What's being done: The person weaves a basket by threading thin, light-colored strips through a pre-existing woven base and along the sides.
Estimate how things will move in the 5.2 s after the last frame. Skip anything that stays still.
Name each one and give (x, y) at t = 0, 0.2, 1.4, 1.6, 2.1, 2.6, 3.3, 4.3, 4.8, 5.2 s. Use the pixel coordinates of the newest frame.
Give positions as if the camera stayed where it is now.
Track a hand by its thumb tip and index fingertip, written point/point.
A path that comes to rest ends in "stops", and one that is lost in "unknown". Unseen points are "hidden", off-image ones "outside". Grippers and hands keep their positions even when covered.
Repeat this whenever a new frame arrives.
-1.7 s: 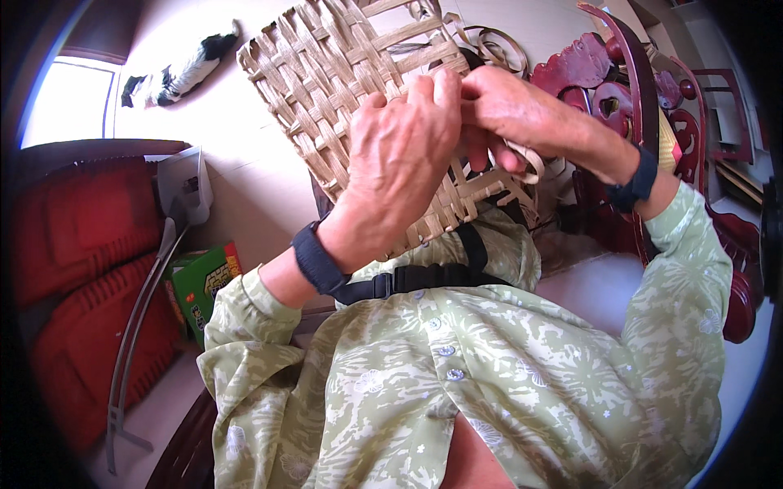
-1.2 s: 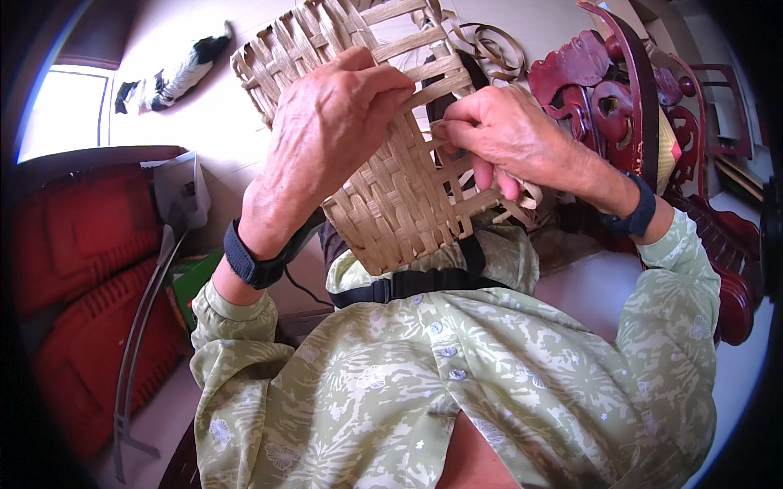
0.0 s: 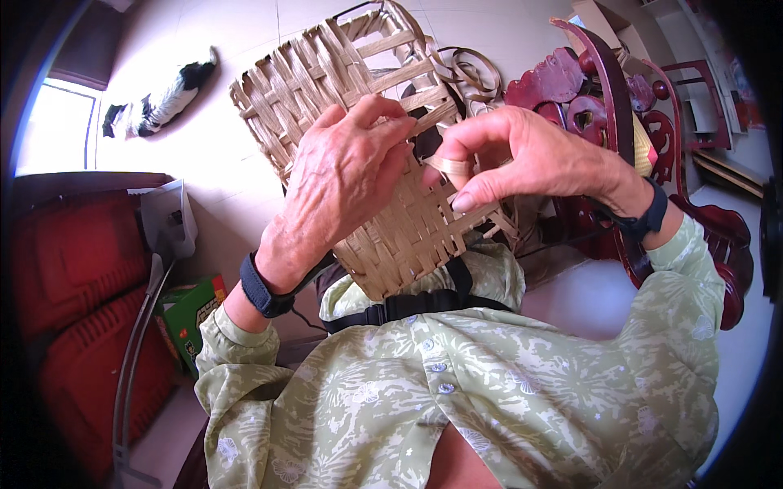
woven basket: (385, 196) (395, 199) (389, 189) (390, 179) (397, 170) (396, 167) (387, 167) (367, 175) (369, 185) (373, 183)
thin light-colored weaving strip: (450, 166) (430, 103) (397, 108) (425, 96) (421, 148) (447, 118) (455, 87) (413, 103) (532, 172) (496, 56)
left hand: (401, 143)/(404, 131) (407, 150)/(406, 129) (406, 130)/(399, 123) (402, 136)/(398, 127) (392, 151)/(402, 139) (389, 140)/(389, 131) (404, 115)/(388, 117) (382, 107)/(383, 95) (392, 111)/(384, 105) (404, 108)/(390, 103)
right hand: (448, 193)/(463, 187) (448, 94)/(452, 122) (423, 128)/(424, 123) (441, 71)/(438, 88) (424, 93)/(437, 105) (419, 80)/(433, 96) (418, 68)/(416, 77) (406, 78)/(389, 48) (662, 143)/(627, 113) unknown

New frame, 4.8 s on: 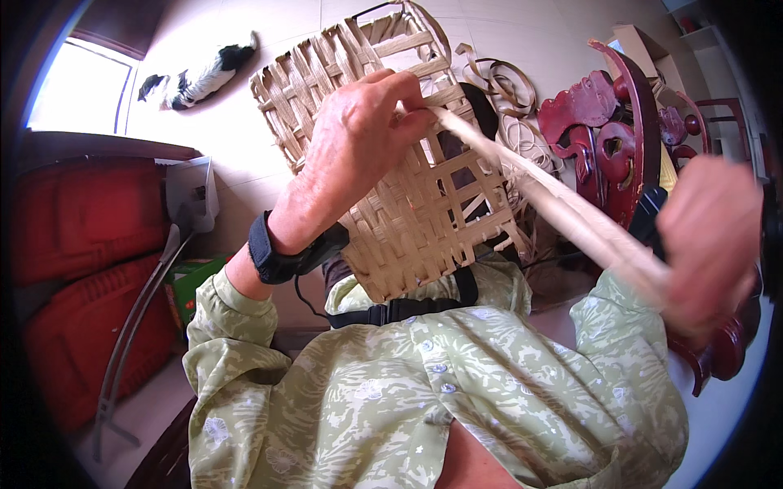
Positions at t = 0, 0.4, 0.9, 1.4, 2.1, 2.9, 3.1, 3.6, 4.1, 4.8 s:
woven basket: (391, 183) (395, 182) (394, 174) (389, 172) (385, 168) (407, 183) (401, 181) (389, 167) (380, 164) (401, 184)
thin light-colored weaving strip: (551, 196) (533, 74) (446, 98) (442, 98) (436, 99) (500, 124) (498, 130) (487, 133) (404, 49) (436, 104)
left hand: (424, 115)/(417, 107) (437, 113)/(423, 107) (422, 110)/(425, 88) (422, 97)/(416, 91) (418, 114)/(417, 96) (418, 86)/(410, 70) (440, 88)/(415, 74) (390, 50)/(382, 41) (392, 64)/(392, 56) (428, 106)/(432, 87)

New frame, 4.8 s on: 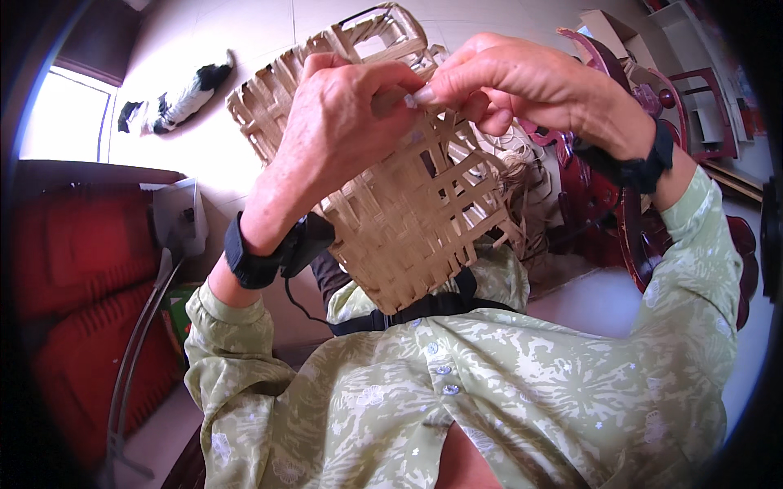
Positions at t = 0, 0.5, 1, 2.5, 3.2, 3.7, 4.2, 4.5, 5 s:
woven basket: (389, 181) (418, 191) (417, 201) (395, 191) (416, 197) (409, 149) (409, 151) (405, 157) (403, 164)
thin light-colored weaving strip: (414, 100) (466, 102) (442, 129) (423, 61) (457, 110) (478, 116) (505, 82) (456, 61) (440, 56)
left hand: (406, 104)/(407, 86) (443, 125)/(450, 108) (438, 129)/(434, 114) (409, 97)/(390, 102) (437, 114)/(425, 103) (406, 45)/(417, 27) (438, 52)/(429, 46) (435, 55)/(426, 49) (432, 68)/(417, 50)
right hand: (420, 90)/(440, 106) (472, 123)/(478, 117) (475, 141)/(461, 134) (548, 28)/(517, 17) (463, 121)/(472, 104) (493, 121)/(496, 141) (482, 60)/(467, 82) (469, 69)/(454, 86) (439, 66)/(436, 85)

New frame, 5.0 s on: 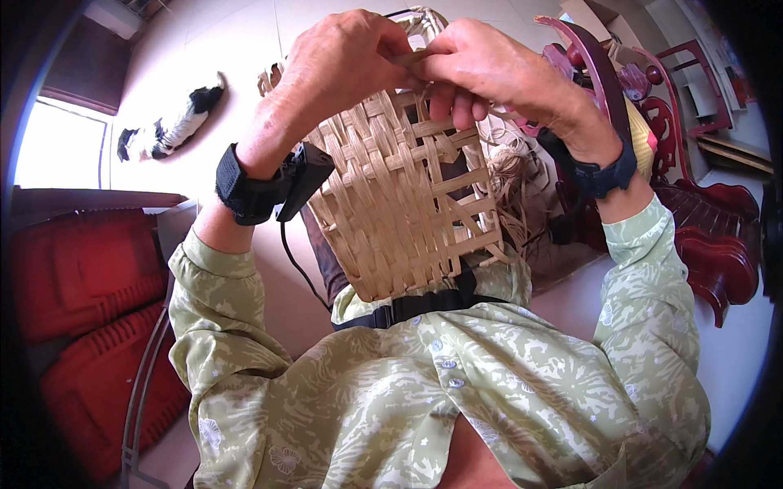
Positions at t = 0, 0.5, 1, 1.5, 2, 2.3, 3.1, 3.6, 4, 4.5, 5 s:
thin light-colored weaving strip: (416, 59) (439, 69) (450, 35) (421, 53) (473, 82) (493, 105) (430, 10) (416, 13) (460, 111) (430, 72) (394, 32)
left hand: (411, 71)/(395, 55) (400, 64)/(393, 52) (396, 57)/(392, 54) (388, 47)/(387, 49) (403, 48)/(390, 43) (398, 42)/(375, 20) (389, 21)/(391, 13) (389, 23)/(388, 15) (374, 37)/(361, 31) (378, 53)/(379, 45) (385, 60)/(385, 51)
right hand: (416, 68)/(416, 87) (456, 73)/(468, 89) outside/(437, 21) (411, 38)/(423, 33) (414, 53)/(422, 70) (419, 55)/(423, 79) (450, 46)/(478, 72) (429, 42)/(448, 60) (429, 69)/(439, 59) (447, 73)/(467, 68) outside

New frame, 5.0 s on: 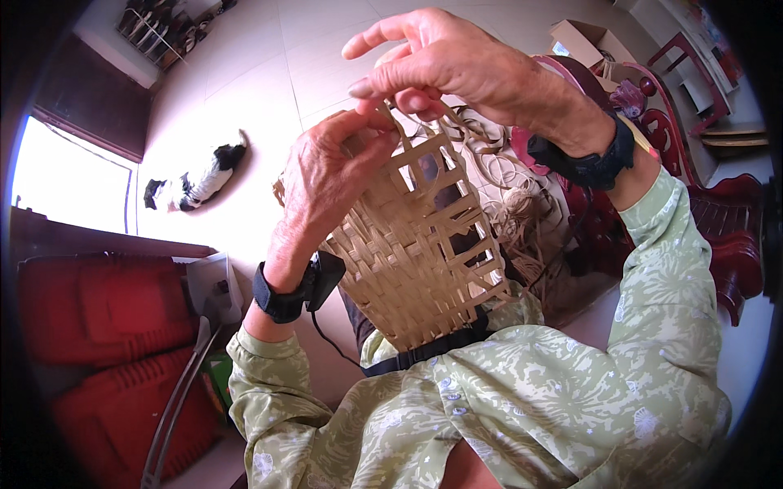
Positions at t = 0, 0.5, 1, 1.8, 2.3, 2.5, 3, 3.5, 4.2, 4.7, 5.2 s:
thin light-colored weaving strip: (391, 112) (367, 99) (378, 79) (347, 99) (375, 91) (381, 100) (374, 105) (438, 91) (426, 81) (518, 194) (556, 360)
left hand: (387, 140)/(386, 130) (374, 123)/(368, 139) (384, 124)/(376, 132) (378, 124)/(369, 137) (380, 126)/(372, 131) (381, 123)/(377, 125) (381, 121)/(374, 120) (388, 134)/(368, 131) (378, 137)/(371, 135) (389, 138)/(378, 136) (388, 138)/(379, 135)
right hand: (355, 79)/(354, 74) (389, 84)/(398, 77) (389, 15)/(382, 37) (397, 104)/(404, 122) unknown

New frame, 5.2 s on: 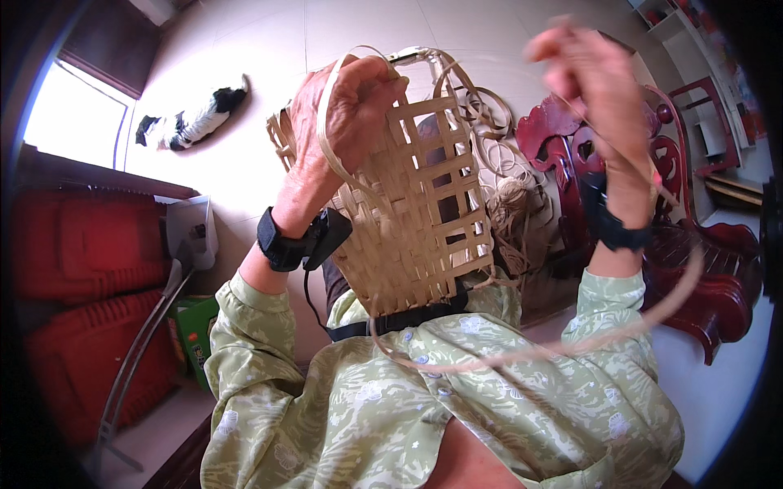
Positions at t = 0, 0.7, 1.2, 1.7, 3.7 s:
thin light-colored weaving strip: (538, 352) (580, 207) (467, 296) (540, 53) (545, 66)
left hand: (403, 87)/(394, 84) (391, 84)/(382, 85) (403, 88)/(395, 80) (399, 85)/(388, 82) (384, 84)/(370, 87)
right hand: (580, 51)/(558, 69) (684, 162)/(671, 161) (469, 82)/(481, 64) (707, 93)/(713, 85) (721, 83)/(720, 81)

